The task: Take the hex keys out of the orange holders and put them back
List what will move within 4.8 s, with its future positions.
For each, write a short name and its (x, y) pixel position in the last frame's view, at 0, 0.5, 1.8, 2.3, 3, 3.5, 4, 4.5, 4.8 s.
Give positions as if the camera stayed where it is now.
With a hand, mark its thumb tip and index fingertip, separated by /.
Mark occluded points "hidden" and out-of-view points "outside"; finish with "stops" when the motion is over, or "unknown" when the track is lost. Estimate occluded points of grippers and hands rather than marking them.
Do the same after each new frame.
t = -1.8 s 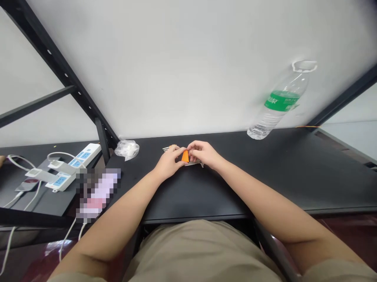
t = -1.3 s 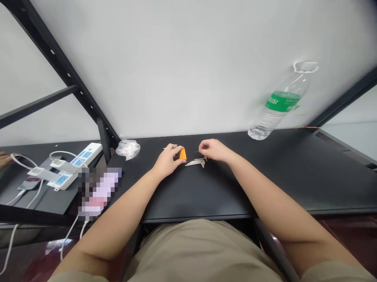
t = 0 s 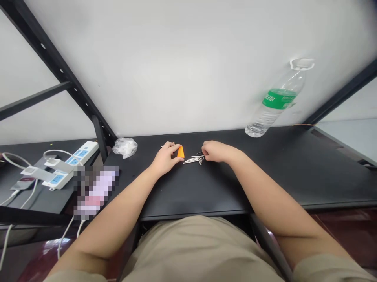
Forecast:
bunch of silver hex keys: (194, 159) (194, 159) (193, 161) (190, 162) (194, 149) hidden hidden hidden hidden
large silver hex key: hidden hidden hidden hidden (194, 154) (189, 151) (188, 150) (186, 157) (185, 160)
right hand: (209, 157)/(208, 158) (207, 155)/(205, 157) (203, 160)/(196, 159) (199, 165)/(196, 162) (203, 156)/(202, 156) (197, 151)/(193, 151) (197, 149)/(193, 151) (187, 156)/(186, 153) (183, 158)/(184, 154)

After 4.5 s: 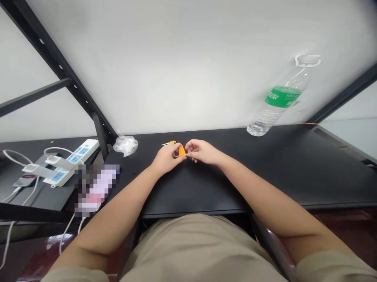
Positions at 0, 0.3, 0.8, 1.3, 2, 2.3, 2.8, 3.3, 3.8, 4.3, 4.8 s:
silver hex key: hidden hidden hidden (195, 154) (189, 151) (189, 151) (188, 152) (186, 151) hidden hidden hidden
right hand: (187, 155)/(186, 151) (183, 156)/(185, 153) (200, 152)/(199, 152) (202, 154)/(202, 154) (195, 150)/(194, 152) (195, 149)/(193, 151) (193, 151)/(191, 153) (188, 150)/(188, 149) (192, 151)/(192, 151) (193, 154)/(191, 155) (190, 153)/(186, 153)

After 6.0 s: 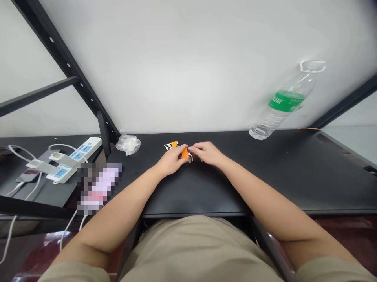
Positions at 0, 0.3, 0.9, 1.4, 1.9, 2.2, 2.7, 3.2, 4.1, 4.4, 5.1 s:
left hand: (188, 159)/(190, 149) (187, 160)/(189, 148) (187, 161)/(190, 148) (187, 160)/(191, 149) (189, 163)/(193, 151) (192, 164)/(192, 158) (191, 162)/(193, 153) stops
right hand: (192, 148)/(194, 154) (206, 150)/(204, 149) (200, 155)/(199, 155) (197, 157)/(191, 155) (191, 153)/(195, 156) (186, 154)/(195, 157) (192, 153)/(194, 158) (207, 156)/(206, 156) (195, 155)/(191, 154) stops

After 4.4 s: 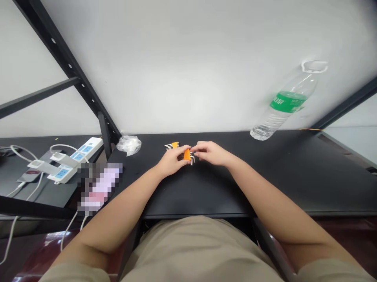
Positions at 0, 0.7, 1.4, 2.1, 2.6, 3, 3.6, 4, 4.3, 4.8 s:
small silver hex key: hidden hidden hidden hidden hidden (205, 158) (197, 155) (194, 151) stops
right hand: (196, 154)/(190, 153) (195, 153)/(191, 153) (195, 148)/(195, 148) (191, 150)/(191, 155) (195, 149)/(198, 153) (210, 163)/(211, 160) (203, 155)/(200, 157) (198, 152)/(195, 154) (197, 152)/(192, 151) (198, 154)/(193, 154)

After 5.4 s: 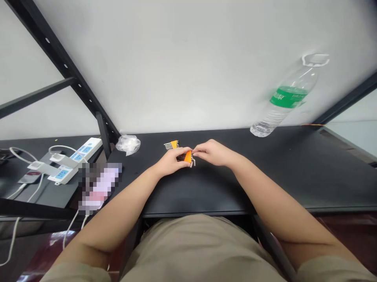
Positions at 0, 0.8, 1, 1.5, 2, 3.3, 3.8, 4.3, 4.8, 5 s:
orange hex key holder: (188, 157) (188, 157) (188, 155) (190, 158) (187, 152) (187, 155) (187, 159) (190, 161) (203, 139) (215, 139)
left hand: (191, 165)/(194, 153) (193, 164)/(196, 154) (192, 163)/(196, 149) (193, 166)/(197, 156) (191, 159)/(192, 148) (188, 161)/(190, 148) (189, 164)/(193, 155) (190, 166)/(196, 149) (178, 152)/(174, 137) (177, 151)/(174, 139)
right hand: (195, 156)/(194, 159) (188, 150)/(195, 151) (193, 144)/(195, 150) (190, 150)/(195, 150) (188, 147)/(192, 154) (196, 153)/(195, 154) (193, 155)/(190, 158) (186, 154)/(190, 153) (201, 143)/(199, 139) (214, 139)/(212, 139)

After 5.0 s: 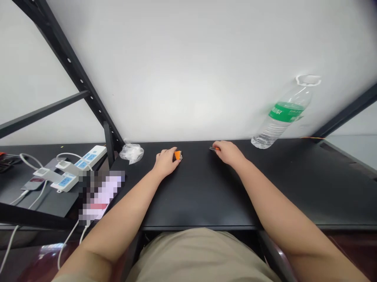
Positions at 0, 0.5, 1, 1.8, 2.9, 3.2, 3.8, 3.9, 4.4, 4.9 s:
orange hex key holder: (177, 155) (188, 160) (187, 161) (187, 167) (185, 166) (185, 166) (185, 164) (185, 165) (182, 166) (179, 163)
left hand: (180, 159)/(177, 148) (189, 168)/(189, 154) (191, 170)/(191, 158) (187, 173)/(189, 168) (188, 173)/(184, 169) (188, 172)/(184, 169) (189, 172)/(185, 168) (189, 171)/(185, 168) (185, 172)/(182, 168) (183, 168)/(178, 166)
right hand: (217, 149)/(214, 149) (207, 156)/(206, 149) (190, 164)/(189, 159) (189, 168)/(192, 173) (189, 166)/(189, 164) (190, 164)/(191, 162) (190, 163)/(191, 162) (191, 163)/(191, 161) (194, 163)/(194, 162) (199, 161)/(200, 162)

